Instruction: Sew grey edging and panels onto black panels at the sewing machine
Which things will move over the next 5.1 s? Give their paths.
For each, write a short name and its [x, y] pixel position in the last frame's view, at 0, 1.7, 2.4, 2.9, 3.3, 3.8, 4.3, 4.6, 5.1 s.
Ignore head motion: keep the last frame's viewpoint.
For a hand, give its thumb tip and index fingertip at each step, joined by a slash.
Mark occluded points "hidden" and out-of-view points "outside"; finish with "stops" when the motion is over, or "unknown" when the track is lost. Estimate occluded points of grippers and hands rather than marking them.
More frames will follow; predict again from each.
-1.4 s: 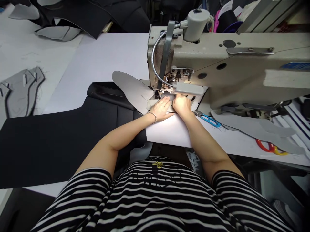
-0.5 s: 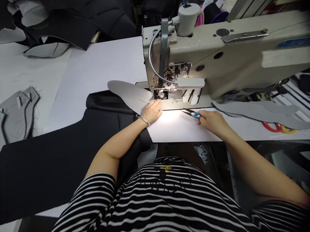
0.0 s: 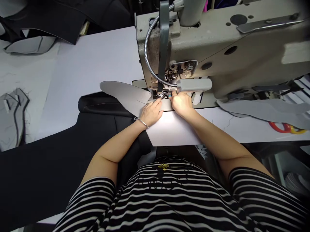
blue thread snips: hidden [215, 113] [215, 113] [215, 113] [211, 111] [167, 108] [178, 107] [210, 111] [210, 111]
grey rounded fabric panel: [127, 97] [127, 97] [124, 94] [123, 97] [121, 96] [121, 95] [119, 94] [119, 90] [123, 93]
left hand: [161, 111]/[162, 102] [159, 108]/[159, 108] [148, 98]/[152, 93] [147, 98]/[149, 100] [144, 99]/[147, 99] [143, 99]/[144, 96] [143, 95]/[141, 92] [145, 95]/[143, 92] [153, 111]/[152, 108]
right hand: [171, 97]/[173, 94] [165, 94]/[164, 91] [163, 95]/[162, 94] unknown

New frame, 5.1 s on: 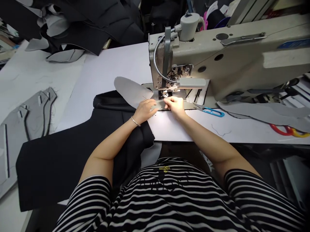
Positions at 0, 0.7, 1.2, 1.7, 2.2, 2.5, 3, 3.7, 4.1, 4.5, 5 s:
round metal bobbin: hidden hidden hidden hidden hidden hidden hidden [167, 97] [165, 97] [168, 108] [176, 110]
left hand: [158, 108]/[157, 106] [160, 98]/[162, 98] [165, 101]/[165, 105] [168, 100]/[164, 105] [155, 130]/[153, 134] [137, 128]/[137, 130] [136, 129]/[134, 131] stops
right hand: [162, 98]/[164, 102] [163, 108]/[166, 113] [173, 105]/[175, 111] [169, 61]/[176, 58] [185, 81]/[184, 82] [175, 108]/[174, 107] [166, 98]/[164, 98] [165, 95]/[165, 97] [166, 98]/[166, 96] [172, 108]/[165, 109] [176, 110]/[173, 107]

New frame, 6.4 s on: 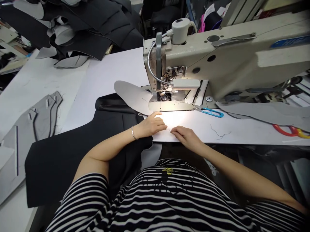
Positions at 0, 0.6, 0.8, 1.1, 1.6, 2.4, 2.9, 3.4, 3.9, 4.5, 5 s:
blue thread snips: [209, 112] [195, 111] [181, 120] [171, 123] [191, 117] [193, 114] [192, 114] [192, 114] [192, 114] [198, 117] [198, 117]
left hand: [165, 125]/[165, 128] [158, 126]/[156, 129] [154, 122]/[153, 125] [155, 121]/[155, 124] [149, 111]/[149, 114] [155, 94]/[155, 98] [155, 93]/[156, 98] [156, 94]/[156, 98] stops
right hand: [173, 132]/[172, 136] [201, 115]/[198, 115] [182, 121]/[183, 116] [171, 123]/[172, 119] [191, 118]/[193, 114] [192, 117]/[194, 111] [193, 118]/[194, 111] [193, 118]/[194, 111] [192, 116]/[194, 110] [162, 97]/[165, 96] [162, 96]/[161, 95]

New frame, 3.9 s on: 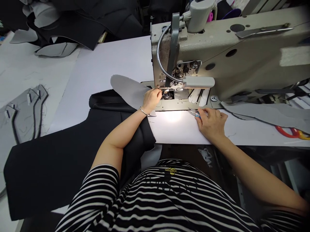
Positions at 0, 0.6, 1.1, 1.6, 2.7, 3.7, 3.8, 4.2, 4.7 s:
blue thread snips: [197, 115] [205, 118] stops
round metal bobbin: [214, 99] [214, 99] [214, 99] [214, 99] [171, 110] [165, 112] [165, 112] [159, 108] [163, 108]
left hand: [159, 92]/[161, 96] [161, 90]/[160, 95] [160, 90]/[160, 95] [163, 113]/[167, 113] [185, 114]/[180, 111] [167, 113]/[165, 106] [167, 114]/[165, 107] [161, 109]/[160, 106] [164, 110]/[165, 105]
right hand: [197, 117]/[198, 109] [165, 95]/[168, 94] [164, 93]/[163, 93] [169, 124]/[167, 127] [177, 116]/[172, 110] [169, 116]/[172, 116] [168, 116]/[173, 117] [183, 108]/[181, 110] [159, 114]/[159, 104]

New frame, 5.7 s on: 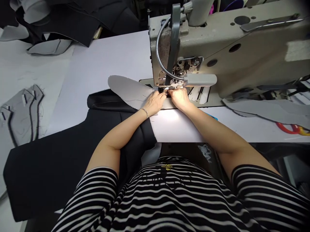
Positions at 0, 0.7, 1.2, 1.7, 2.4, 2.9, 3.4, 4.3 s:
metal slide plate: hidden hidden hidden hidden hidden hidden [182, 93] [171, 93]
left hand: [162, 100]/[165, 99] [163, 101]/[167, 101] [162, 99]/[163, 104] [147, 84]/[145, 91] [145, 82]/[145, 88] [137, 79]/[138, 84] [122, 75]/[125, 79] [119, 69]/[124, 74]
right hand: [172, 93]/[170, 95] [164, 102]/[164, 102] [162, 102]/[164, 91] [164, 101]/[165, 92] [170, 101]/[164, 97] [168, 101]/[164, 97] [180, 93]/[181, 88] [186, 101]/[183, 95]

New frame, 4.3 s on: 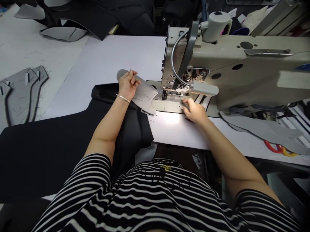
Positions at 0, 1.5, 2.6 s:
blue thread snips: hidden [168, 103] [188, 115]
left hand: [131, 67]/[134, 72] [152, 100]/[149, 102] [162, 111]/[160, 114]
right hand: [187, 108]/[185, 102] [159, 104]/[162, 109] [178, 115]/[180, 120]

